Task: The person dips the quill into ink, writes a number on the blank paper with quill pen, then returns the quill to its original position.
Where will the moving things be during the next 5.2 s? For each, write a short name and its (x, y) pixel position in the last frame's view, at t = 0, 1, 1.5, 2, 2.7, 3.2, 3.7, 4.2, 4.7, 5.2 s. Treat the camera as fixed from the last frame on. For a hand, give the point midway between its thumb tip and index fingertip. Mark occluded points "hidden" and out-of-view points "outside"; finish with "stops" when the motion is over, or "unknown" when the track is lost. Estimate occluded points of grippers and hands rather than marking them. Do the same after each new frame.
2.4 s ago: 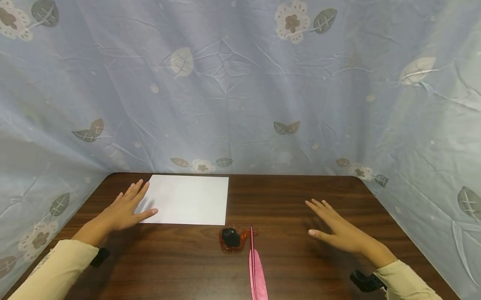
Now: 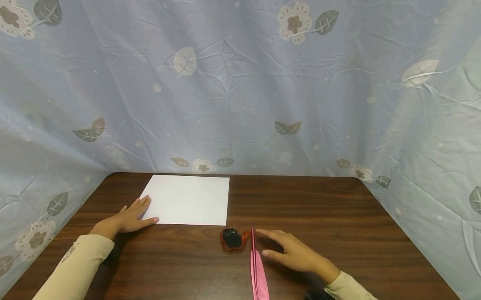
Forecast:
pink feather quill pen: (257, 270) (257, 270) (255, 270) (254, 270) (261, 265) (279, 238) (282, 233) (284, 225) (283, 224) (277, 216)
right hand: (259, 239) (251, 245) (251, 246) (250, 248) (252, 239) (252, 233) (253, 230) (253, 226) (251, 226) (248, 225)

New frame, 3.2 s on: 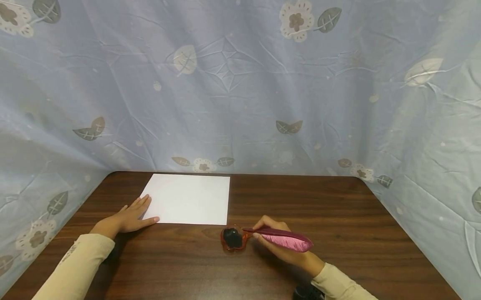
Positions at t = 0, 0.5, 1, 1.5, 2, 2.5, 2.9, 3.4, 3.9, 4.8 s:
pink feather quill pen: (280, 238) (282, 233) (285, 225) (283, 224) (278, 216) (270, 214) (265, 214) (262, 215) (260, 216) (256, 216)
right hand: (253, 233) (254, 230) (254, 226) (252, 226) (249, 225) (244, 226) (241, 229) (239, 231) stops

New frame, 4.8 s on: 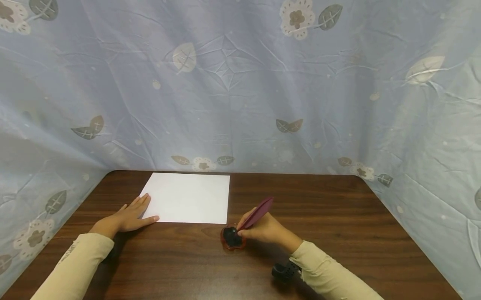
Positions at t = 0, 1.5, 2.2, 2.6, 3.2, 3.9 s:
pink feather quill pen: (256, 215) (258, 217) (258, 213) (259, 200) (250, 186) (240, 183)
right hand: (238, 232) (237, 233) (238, 225) (234, 207) (226, 190) (220, 186)

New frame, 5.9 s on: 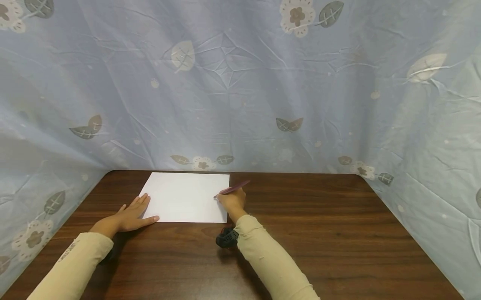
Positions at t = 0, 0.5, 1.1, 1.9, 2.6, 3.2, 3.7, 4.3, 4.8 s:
pink feather quill pen: (232, 189) (232, 190) (231, 190) (221, 193) (215, 196) (216, 198) (219, 199) (227, 197) (234, 194)
right hand: (220, 195) (220, 196) (219, 196) (208, 201) (203, 206) (203, 210) (209, 212) (218, 212) (223, 207)

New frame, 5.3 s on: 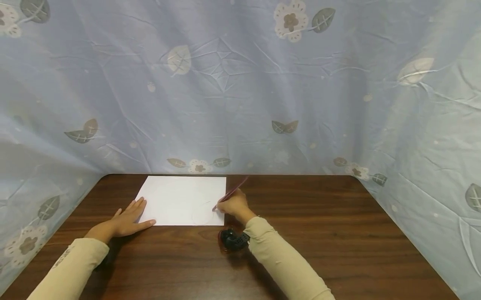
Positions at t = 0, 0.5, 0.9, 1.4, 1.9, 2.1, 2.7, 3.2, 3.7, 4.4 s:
pink feather quill pen: (230, 193) (225, 194) (218, 195) (212, 198) (211, 198) (213, 194) (224, 186) (245, 184) (262, 186) (266, 202)
right hand: (219, 205) (213, 204) (206, 205) (202, 208) (199, 209) (199, 203) (209, 194) (225, 191) (241, 190) (248, 200)

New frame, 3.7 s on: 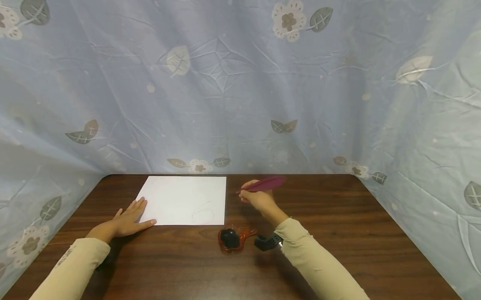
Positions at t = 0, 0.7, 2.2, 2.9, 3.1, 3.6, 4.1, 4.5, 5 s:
pink feather quill pen: (262, 185) (266, 201) (272, 236) (268, 248) (266, 252) (266, 258) (263, 265) stops
right hand: (240, 190) (248, 199) (259, 206) (259, 216) (256, 219) (255, 228) (252, 237) stops

